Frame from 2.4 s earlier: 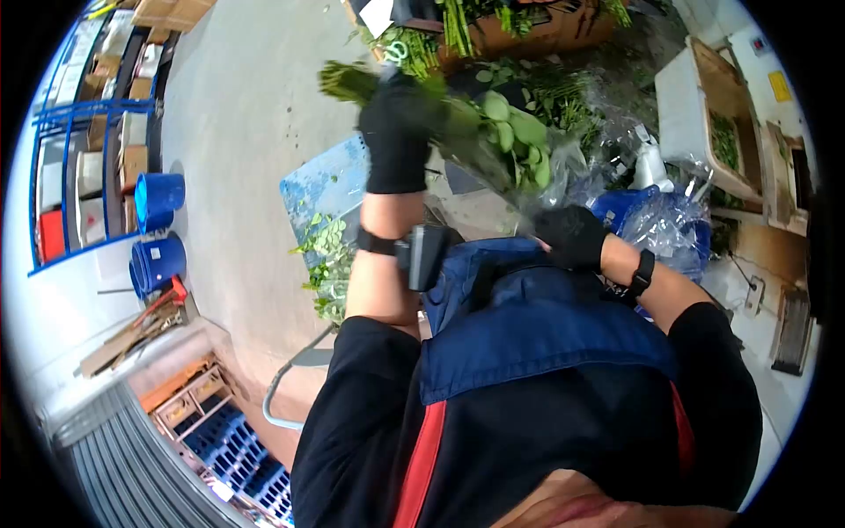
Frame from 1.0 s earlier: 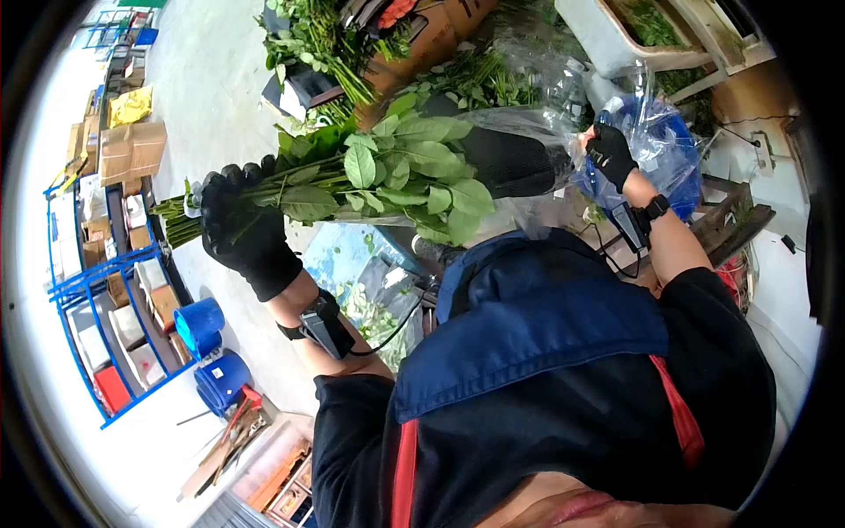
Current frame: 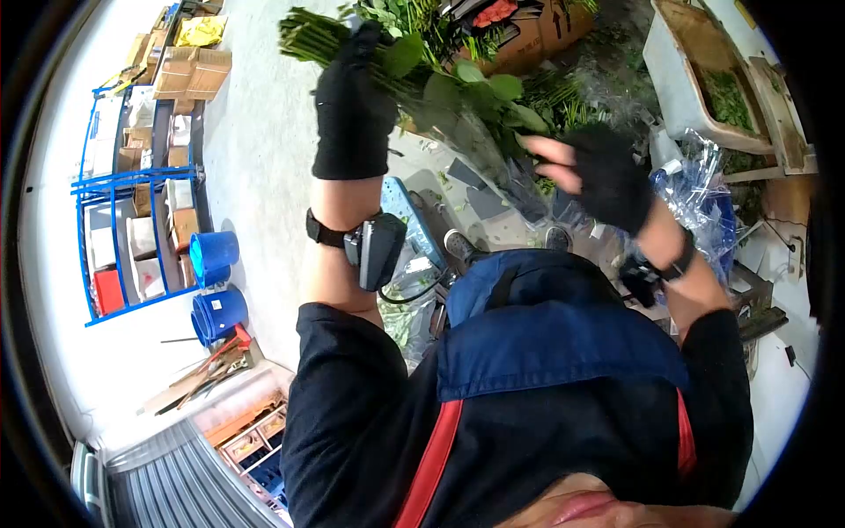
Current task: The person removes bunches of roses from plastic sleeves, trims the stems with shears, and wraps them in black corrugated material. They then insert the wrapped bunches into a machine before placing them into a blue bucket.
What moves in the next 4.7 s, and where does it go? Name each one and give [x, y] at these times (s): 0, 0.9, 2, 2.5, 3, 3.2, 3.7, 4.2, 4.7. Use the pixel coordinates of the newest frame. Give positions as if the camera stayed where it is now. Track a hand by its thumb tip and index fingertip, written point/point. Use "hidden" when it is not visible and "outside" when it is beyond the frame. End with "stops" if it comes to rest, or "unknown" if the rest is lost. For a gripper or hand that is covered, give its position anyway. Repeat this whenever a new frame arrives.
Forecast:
rose bunch with black wrap: [436, 99] [498, 142] [516, 154] [494, 137] [452, 122] [505, 138] [520, 160] [488, 208] [465, 256]
clear plastic sleeve: [482, 152] [543, 227] [589, 233] [633, 222] [682, 224] stops
white tie strip: hidden hidden [417, 99] hidden hidden hidden [477, 63] [519, 137] [587, 183]
left hand: [376, 53]/[379, 35] [445, 104]/[438, 91] [433, 106]/[446, 97] [415, 94]/[414, 88] [401, 75]/[411, 63] [491, 69]/[496, 61] [487, 143]/[471, 104] [474, 185]/[464, 165] [464, 227]/[468, 210]
right hand: [552, 173]/[533, 143] [562, 268]/[556, 256] [593, 189]/[599, 161] [655, 228]/[655, 227] [685, 234]/[690, 229] [556, 195]/[559, 183] [511, 183]/[498, 176] [518, 112]/[516, 102] [588, 187]/[590, 188]

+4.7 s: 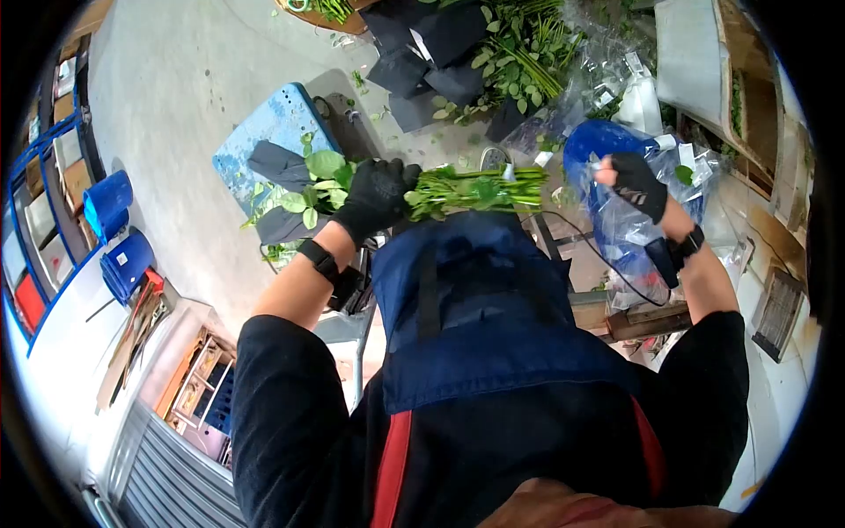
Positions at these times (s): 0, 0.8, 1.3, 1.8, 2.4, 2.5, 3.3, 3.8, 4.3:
rose bunch with black wrap: [389, 194] [473, 148] [554, 84] [528, 77] stops
rose bunch with black wrap: hidden hidden hidden [307, 254] [307, 254] [307, 254] [306, 245] [294, 236] [265, 219]
clear plastic sleeve: hidden hidden hidden hidden hidden hidden [295, 256] [280, 244] [247, 246]
clear plastic sleeve: hidden hidden hidden hidden hidden hidden [330, 264] [319, 259] [309, 240]
left hand: [404, 195]/[412, 170] [482, 158]/[489, 124] [611, 111]/[606, 64] [346, 200]/[327, 188] [317, 282]/[322, 290] [311, 280]/[314, 290] [305, 272]/[313, 280] [298, 266]/[309, 273] [288, 251]/[298, 260]
right hand: [598, 174]/[599, 175] [690, 246]/[692, 234] [511, 167]/[521, 134] [479, 40]/[482, 25] [319, 199]/[319, 195] [308, 224]/[309, 216] [296, 241]/[291, 228] [281, 222]/[286, 214] [243, 215]/[254, 204]

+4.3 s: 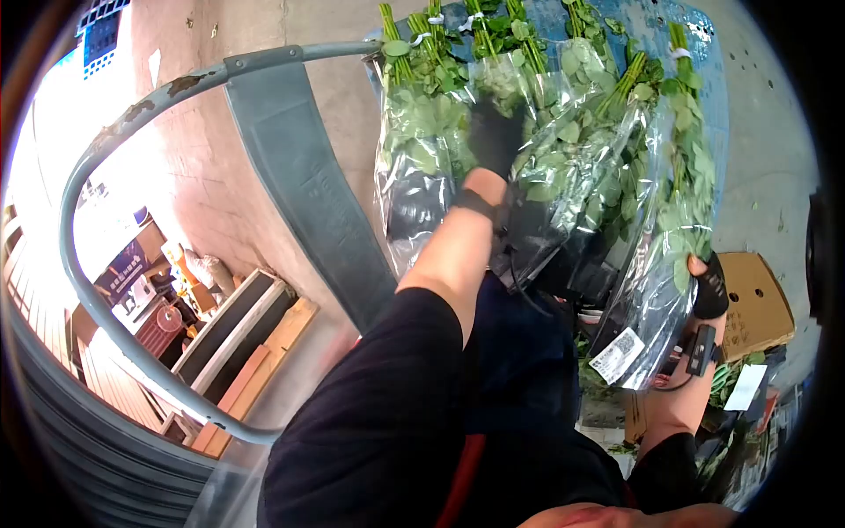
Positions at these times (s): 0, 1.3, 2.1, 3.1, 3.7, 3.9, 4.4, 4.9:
rose bunch with black wrap: [640, 185] [608, 509] outside outside outside outside outside outside
clear plastic sleeve: [660, 264] [602, 315] [582, 423] [585, 446] [497, 405] [468, 423] stops
clear plastic sleeve: [541, 198] outside outside outside outside outside [450, 470] [463, 478]
left hand: [522, 102]/[486, 97] outside outside outside outside outside outside outside
right hand: [695, 253]/[681, 239] [559, 497]/[600, 487] outside outside [495, 527]/[503, 527] outside [420, 479]/[425, 479] [450, 462]/[451, 460]

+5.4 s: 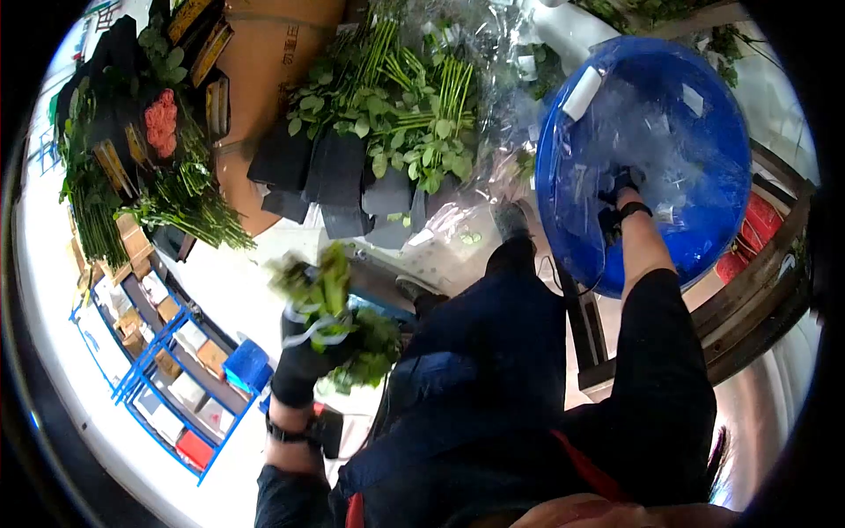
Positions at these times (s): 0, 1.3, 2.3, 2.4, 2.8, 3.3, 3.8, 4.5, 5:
rose bunch with black wrap: [350, 337] [299, 367] [326, 295] [316, 298] [322, 212] [313, 282] hidden hidden hidden
rose bunch with black wrap: hidden hidden hidden hidden [358, 350] [358, 350] [361, 353] [352, 357] [321, 386]
clear plastic sleeve: [634, 152] [626, 173] [626, 173] [626, 173] [626, 173] hidden hidden hidden hidden
clear plastic sleeve: [647, 172] [633, 186] [633, 186] [633, 186] [633, 186] hidden hidden hidden hidden
clear plastic sleeve: hidden hidden hidden hidden hidden [361, 354] [368, 358] [356, 371] [321, 405]
left hand: [356, 332]/[344, 305] [369, 404]/[376, 361] [405, 286]/[395, 268] [382, 279]/[377, 266] [331, 171]/[317, 151] [356, 367]/[361, 373] [368, 362]/[371, 365] [330, 364]/[333, 361] [304, 388]/[305, 382]
right hand: [602, 182]/[610, 167] [469, 357]/[477, 342] [748, 139]/[753, 138] unknown

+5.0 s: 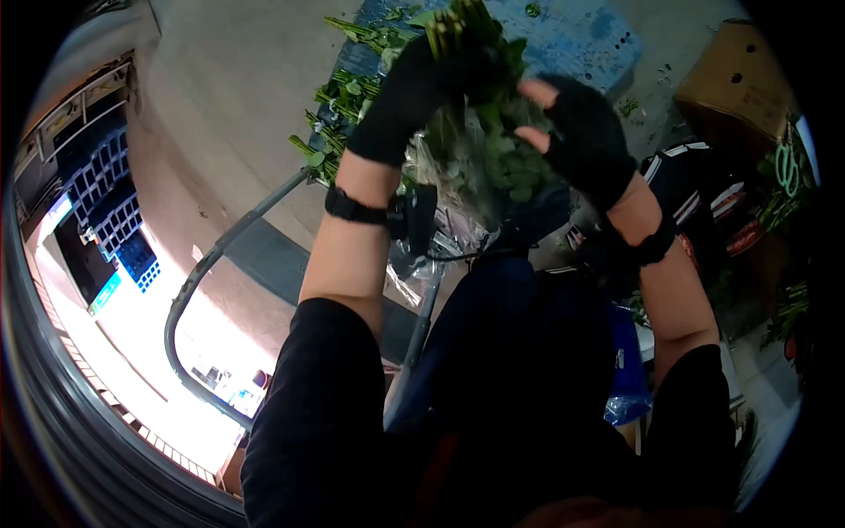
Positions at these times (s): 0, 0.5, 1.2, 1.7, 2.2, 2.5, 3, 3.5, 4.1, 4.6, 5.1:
rose bunch with black wrap: [488, 132] [584, 407] hidden hidden outside [696, 486] [780, 232] [680, 139] [676, 244] [648, 331] [631, 363]
mint green shears: [787, 166] [787, 166] [787, 166] [787, 166] [787, 166] [787, 166] [787, 166] [784, 168] [742, 272] [706, 372] [676, 370]
clear plastic sleeve: [469, 198] [523, 343] [644, 477] [600, 426] stops
left hand: [482, 58]/[484, 46] [619, 439]/[640, 409] unknown
right hand: [532, 132]/[533, 89] [612, 396]/[611, 394] outside [587, 474]/[593, 471] [668, 512]/[685, 504] [663, 503]/[688, 489] [793, 254]/[788, 245] [782, 184]/[788, 178] [744, 295]/[747, 289] [699, 390]/[711, 380] [679, 377]/[677, 376]

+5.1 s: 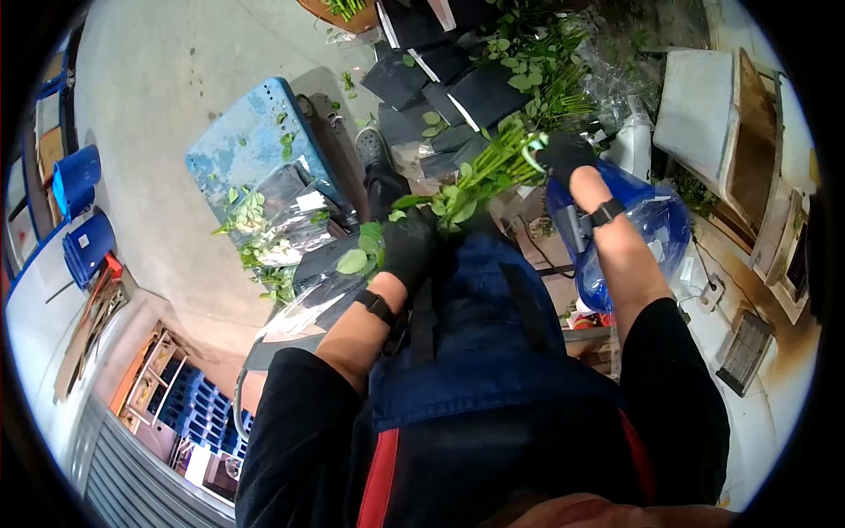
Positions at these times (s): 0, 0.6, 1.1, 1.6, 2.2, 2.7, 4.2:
rose bunch with black wrap: [436, 218] [486, 137] hidden hidden hidden hidden hidden
mint green shears: [535, 152] [555, 187] [284, 226] [221, 233] [221, 235] [234, 283] [258, 293]
left hand: [434, 229]/[425, 217] [529, 134]/[511, 99] [289, 257]/[290, 260] [263, 222]/[251, 218] [265, 214]/[260, 212] [257, 253]/[253, 255] [292, 275]/[298, 288]
right hand: [537, 153]/[554, 150] [559, 190]/[573, 179] [308, 219]/[311, 206] [235, 223]/[231, 226] [226, 230]/[224, 232] [238, 276]/[239, 275] [267, 282]/[264, 284]

